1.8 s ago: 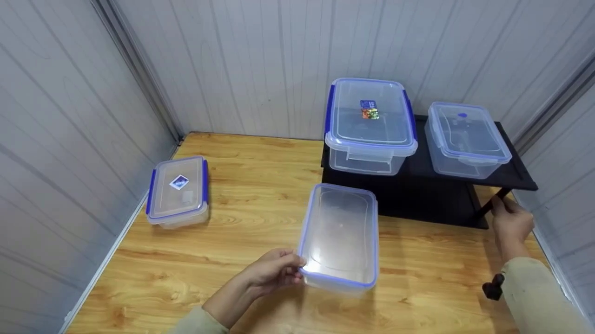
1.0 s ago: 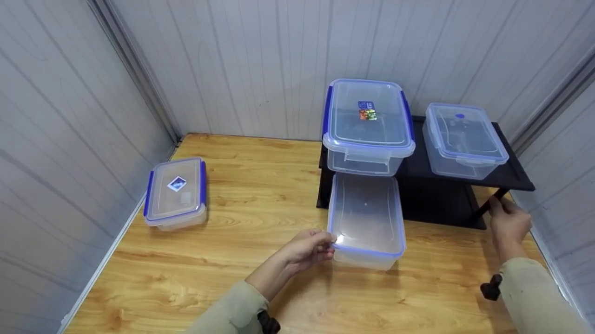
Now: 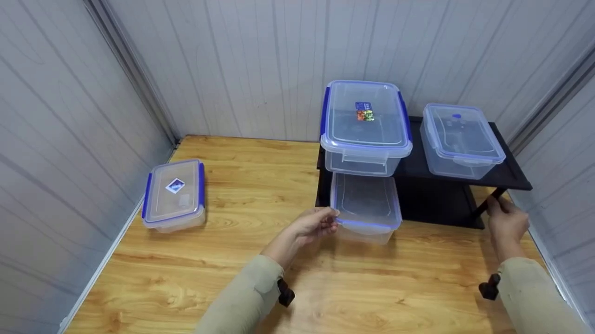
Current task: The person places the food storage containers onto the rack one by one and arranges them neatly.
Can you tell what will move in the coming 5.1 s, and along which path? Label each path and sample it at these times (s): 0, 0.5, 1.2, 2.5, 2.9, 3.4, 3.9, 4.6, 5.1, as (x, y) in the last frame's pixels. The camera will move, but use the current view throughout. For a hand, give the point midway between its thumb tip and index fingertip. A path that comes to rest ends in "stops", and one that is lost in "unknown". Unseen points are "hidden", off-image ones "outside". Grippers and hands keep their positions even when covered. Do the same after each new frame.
plain clear container with thin blue rim: (365, 199) (361, 193) (357, 188) stops
left hand: (334, 213) (332, 207) (329, 200) (325, 193) (318, 194) (283, 196) (229, 196) (159, 193) (133, 194)

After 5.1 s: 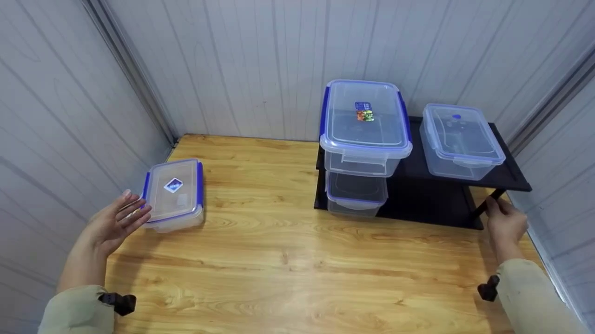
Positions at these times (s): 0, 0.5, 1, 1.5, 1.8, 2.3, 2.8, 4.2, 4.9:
clear container with blue clips and diamond sticker: (173, 194) (173, 194) (173, 194) (174, 194) (177, 194) (179, 195) hidden (187, 191) (198, 193)
left hand: (130, 194) (125, 202) (136, 206) (144, 213) (150, 217) (155, 220) unknown

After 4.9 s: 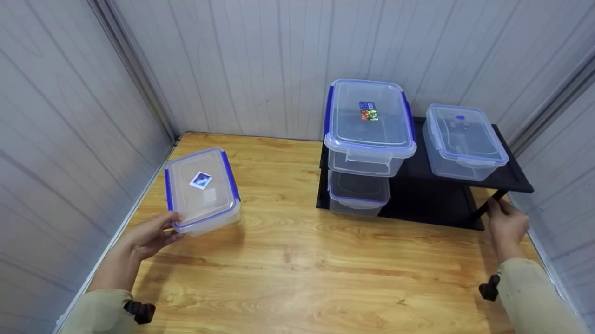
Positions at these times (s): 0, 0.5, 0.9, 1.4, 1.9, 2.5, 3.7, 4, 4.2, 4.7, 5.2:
clear container with blue clips and diamond sticker: (202, 190) (231, 205) (259, 214) (289, 229) (306, 237) (334, 249) (401, 258) (416, 256) (424, 254) (435, 245) (437, 227)
left hand: (182, 216) (207, 230) (233, 238) (260, 251) (278, 260) (302, 273) (364, 278) (380, 276) (389, 273) (399, 263) (405, 244)

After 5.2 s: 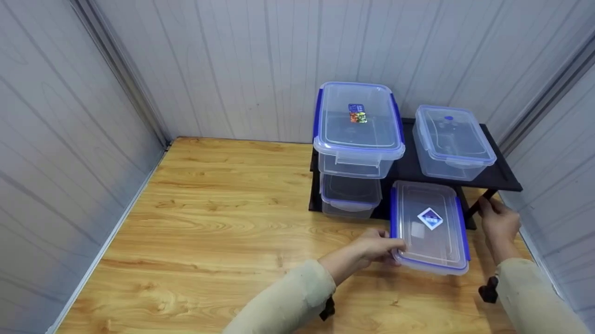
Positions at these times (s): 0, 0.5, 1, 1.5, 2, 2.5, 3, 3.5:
clear container with blue clips and diamond sticker: (429, 227) (432, 213) (432, 206) (426, 205) (427, 202) (426, 199) (425, 196) (426, 193)
left hand: (397, 245) (402, 230) (407, 224) (404, 220) (403, 214) (401, 212) (400, 207) (399, 204)

